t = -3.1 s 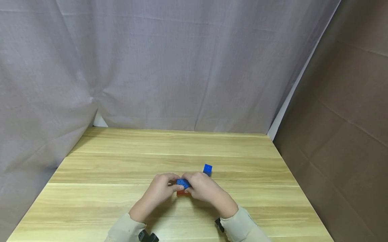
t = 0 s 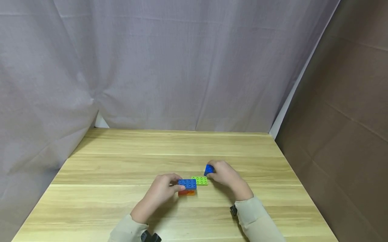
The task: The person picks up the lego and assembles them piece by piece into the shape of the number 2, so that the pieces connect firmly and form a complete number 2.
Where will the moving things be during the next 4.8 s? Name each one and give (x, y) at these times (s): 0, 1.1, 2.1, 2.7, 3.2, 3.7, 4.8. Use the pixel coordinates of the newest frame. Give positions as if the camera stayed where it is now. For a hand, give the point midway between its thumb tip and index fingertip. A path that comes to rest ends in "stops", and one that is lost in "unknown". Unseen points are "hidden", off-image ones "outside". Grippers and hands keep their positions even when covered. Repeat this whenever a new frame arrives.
small square blue lego brick: (209, 170) (202, 172) (196, 175) (193, 177) stops
right hand: (213, 170) (206, 172) (200, 176) (198, 178) stops

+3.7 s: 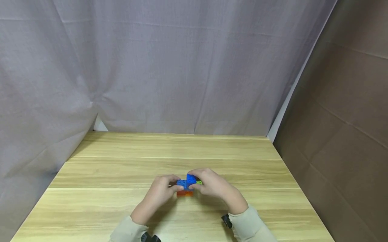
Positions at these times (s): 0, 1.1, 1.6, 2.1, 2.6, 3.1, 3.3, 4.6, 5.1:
right hand: (195, 184) (195, 182) (195, 183) (194, 183) (195, 184) (195, 183) (194, 181) (207, 178) (209, 180)

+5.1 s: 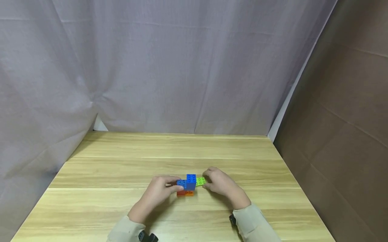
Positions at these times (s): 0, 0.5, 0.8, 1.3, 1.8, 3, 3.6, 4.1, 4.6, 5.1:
lime green lego plate: (200, 182) (200, 181) (200, 182) (200, 179) (200, 178) (196, 170) (193, 171) (189, 175) (187, 177) (187, 177)
right hand: (209, 180) (206, 181) (207, 182) (207, 181) (207, 180) (204, 171) (200, 172) (197, 176) stops

